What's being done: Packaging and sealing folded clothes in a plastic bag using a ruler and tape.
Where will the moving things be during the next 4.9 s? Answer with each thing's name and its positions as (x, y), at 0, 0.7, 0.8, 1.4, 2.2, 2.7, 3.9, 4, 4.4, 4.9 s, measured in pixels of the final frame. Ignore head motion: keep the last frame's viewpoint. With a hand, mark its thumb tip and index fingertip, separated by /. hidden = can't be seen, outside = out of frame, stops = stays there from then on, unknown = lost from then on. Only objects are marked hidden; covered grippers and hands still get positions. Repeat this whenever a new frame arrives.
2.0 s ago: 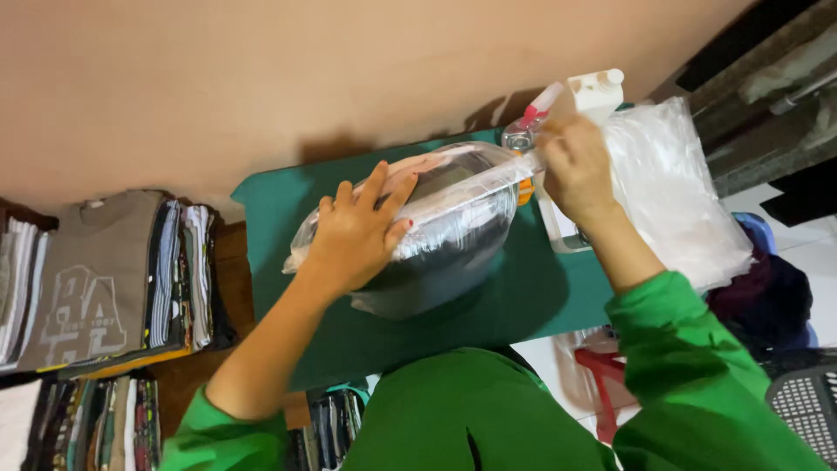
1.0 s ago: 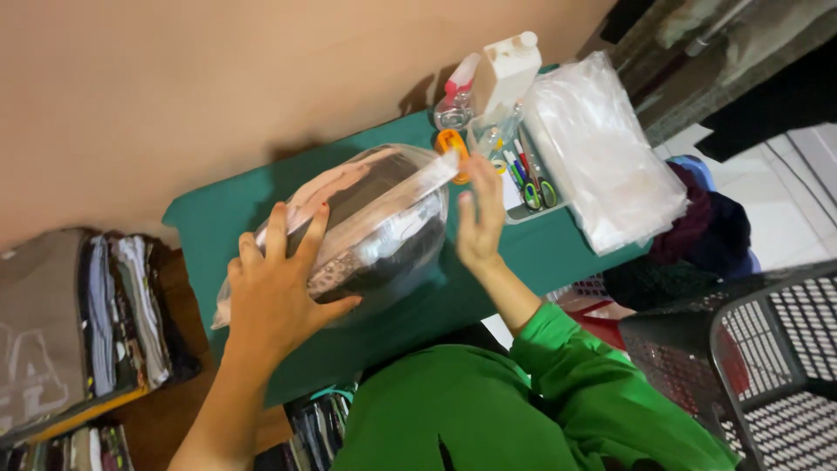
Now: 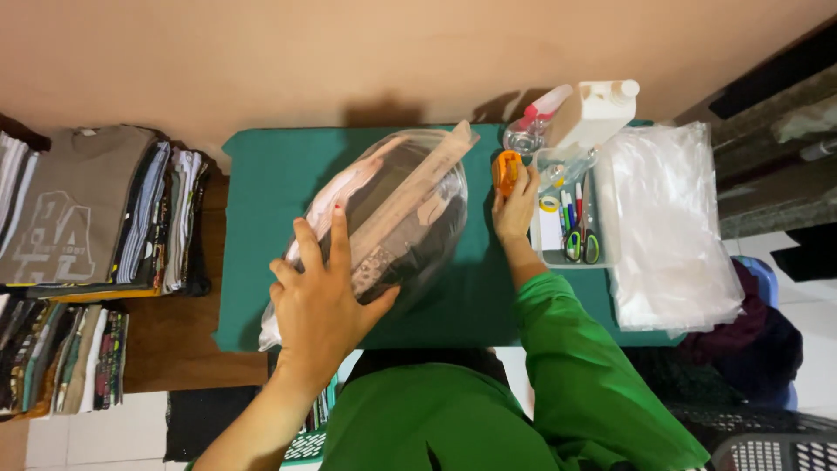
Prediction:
clear plastic bag of folded clothes: (379, 229) (385, 219) (388, 217) (390, 218) (390, 214) (387, 224) (374, 228) stops
orange tape dispenser: (506, 173) (490, 198) (493, 197) (486, 209) stops
left hand: (392, 293)/(336, 210) (392, 292)/(333, 210) (393, 292)/(334, 210) (392, 292)/(333, 210) (391, 289)/(331, 209) (395, 291)/(348, 210) (389, 304)/(368, 227) (389, 304)/(366, 228) (387, 307)/(378, 237) (388, 305)/(381, 233)
right hand: (499, 190)/(521, 162) (488, 222)/(506, 213) (493, 222)/(504, 218) (502, 215)/(498, 220) (496, 236)/(495, 237) (505, 231)/(503, 235) (441, 197)/(451, 193) (442, 198)/(443, 192) (457, 212)/(439, 195) (459, 216)/(445, 201)

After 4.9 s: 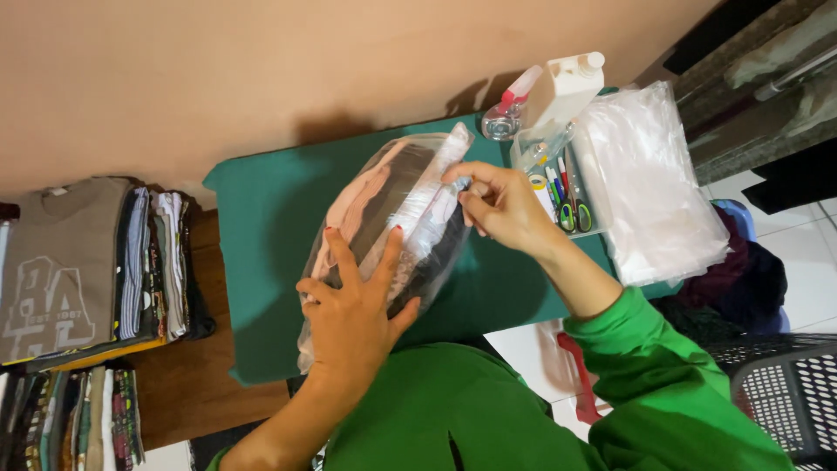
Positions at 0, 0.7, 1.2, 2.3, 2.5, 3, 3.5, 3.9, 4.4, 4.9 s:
left hand: (413, 299)/(394, 229) (414, 300)/(399, 228) (407, 308)/(386, 241) (406, 308)/(387, 246) (406, 308)/(388, 245) (406, 307)/(386, 246) (408, 315)/(390, 252) (407, 321)/(388, 260) stops
right hand: (464, 198)/(447, 187) (446, 220)/(445, 181) (514, 205)/(515, 192) (501, 206)/(505, 205) (499, 208)/(501, 208) (497, 212)/(498, 212) (490, 216)/(493, 216) (430, 243)/(422, 219) (424, 238)/(421, 237) (447, 247)/(419, 238)

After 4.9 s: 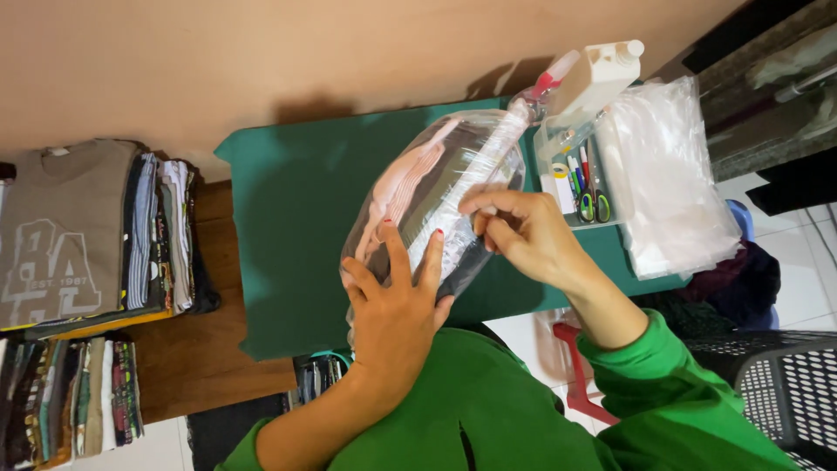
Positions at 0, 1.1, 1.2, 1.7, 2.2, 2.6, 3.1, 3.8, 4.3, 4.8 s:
clear plastic bag of folded clothes: (435, 204) (452, 200) (450, 196) (464, 195) (468, 196) (467, 195) (464, 197) (465, 193) (470, 185) (457, 185)
clear plastic ruler: (449, 209) (459, 205) (457, 202) (466, 199) (470, 197) (469, 196) (466, 198) (467, 192) (479, 185) (472, 179)
left hand: (445, 300)/(435, 233) (454, 294)/(449, 228) (454, 293)/(448, 226) (462, 288)/(451, 228) (468, 287)/(455, 226) (465, 289)/(454, 225) (464, 288)/(451, 226) (458, 291)/(445, 237) (446, 285)/(434, 255) (435, 289)/(419, 264)
right hand: (494, 226)/(466, 216) (469, 259)/(475, 207) (481, 255)/(494, 208) (526, 182)/(530, 177) (526, 182)/(527, 184) (527, 191)/(527, 196) (522, 198)/(523, 197) (534, 201)/(534, 200) (547, 215)/(570, 202) (452, 246)/(464, 236)

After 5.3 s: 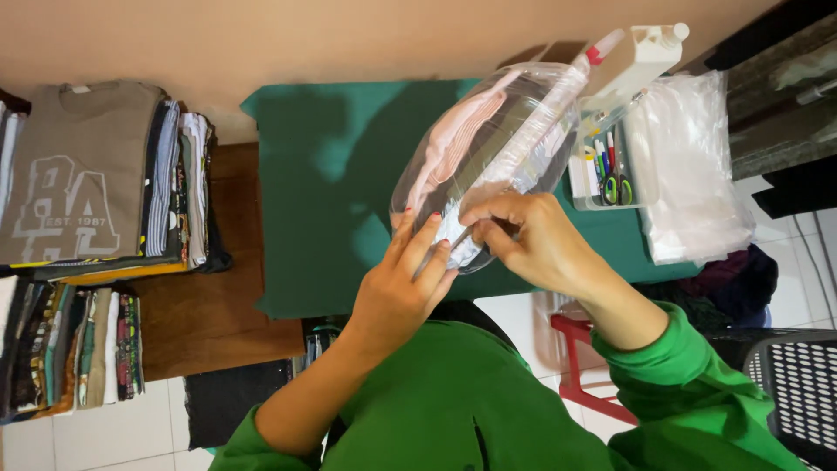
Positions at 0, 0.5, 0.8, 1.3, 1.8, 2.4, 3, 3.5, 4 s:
clear plastic bag of folded clothes: (488, 165) (490, 164) (492, 161) (493, 156) (502, 164) (481, 190) (473, 203) (479, 210) (486, 212)
clear plastic ruler: (507, 162) (506, 160) (505, 161) (505, 156) (512, 162) (483, 191) (463, 188) (470, 193) (476, 188)
left hand: (452, 272)/(443, 244) (419, 268)/(444, 243) (418, 265)/(446, 243) (425, 254)/(444, 234) (419, 272)/(420, 243) (397, 283)/(396, 272) (544, 104)/(549, 77) (542, 100)/(541, 95) (546, 108)/(541, 105)
right hand: (483, 227)/(470, 220) (509, 239)/(470, 226) (514, 242)/(470, 222) (508, 260)/(478, 228) (603, 168)/(601, 138) (580, 95)/(570, 93) (538, 88)/(545, 94) (548, 96)/(554, 104) (570, 82)/(574, 88)

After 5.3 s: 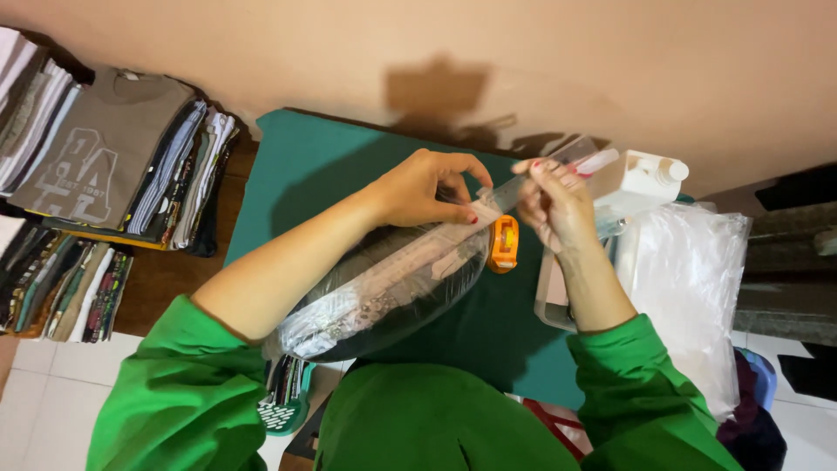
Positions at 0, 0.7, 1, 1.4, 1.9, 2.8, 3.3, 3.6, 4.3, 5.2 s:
clear plastic bag of folded clothes: (387, 284) (404, 279) (413, 276) (430, 277) (410, 278) (385, 263) (390, 260) stops
clear plastic ruler: (504, 196) (694, 136) (636, 231) (495, 320) (479, 309) (479, 309) (479, 309) (479, 309) hidden (515, 193)
left hand: (472, 219)/(485, 188) (483, 222)/(488, 198) (498, 220)/(497, 217) (511, 177)/(523, 172) (499, 213)/(497, 212) (475, 203)/(480, 203) (495, 187)/(498, 185) (488, 196)/(490, 185) (482, 198)/(488, 194) (493, 183)/(513, 176)
right hand: (539, 166)/(525, 171) (789, 114)/(762, 123) (689, 237)/(679, 218) (514, 349)/(493, 335) (508, 333)/(491, 306) (505, 182)/(506, 183) (492, 208)/(498, 203) (536, 224)/(538, 225) (493, 328)/(499, 324) (529, 236)/(527, 197)

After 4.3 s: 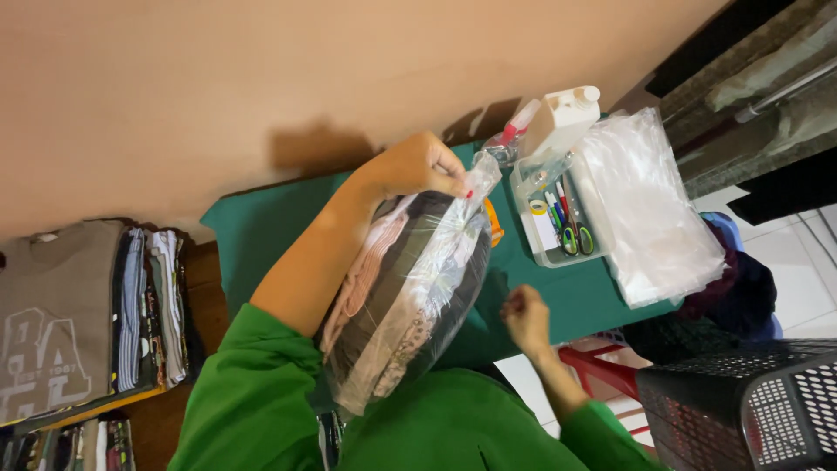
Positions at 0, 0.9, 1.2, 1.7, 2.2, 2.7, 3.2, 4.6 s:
clear plastic ruler: hidden (487, 180) (484, 180) (476, 191) (479, 191) (477, 196) (476, 193) (491, 227)
left hand: (461, 198)/(461, 192) (464, 181)/(477, 166) (462, 181)/(472, 171) (439, 200)/(462, 180) (459, 196)/(468, 170) (458, 196)/(469, 173) (455, 194)/(463, 162) (397, 175)/(393, 164)
right hand: (509, 303)/(512, 297) (519, 210)/(498, 179) (504, 207)/(487, 180) (508, 215)/(477, 182) (498, 215)/(472, 180) (492, 219)/(490, 174) (480, 203)/(484, 190) (484, 236)/(494, 193)

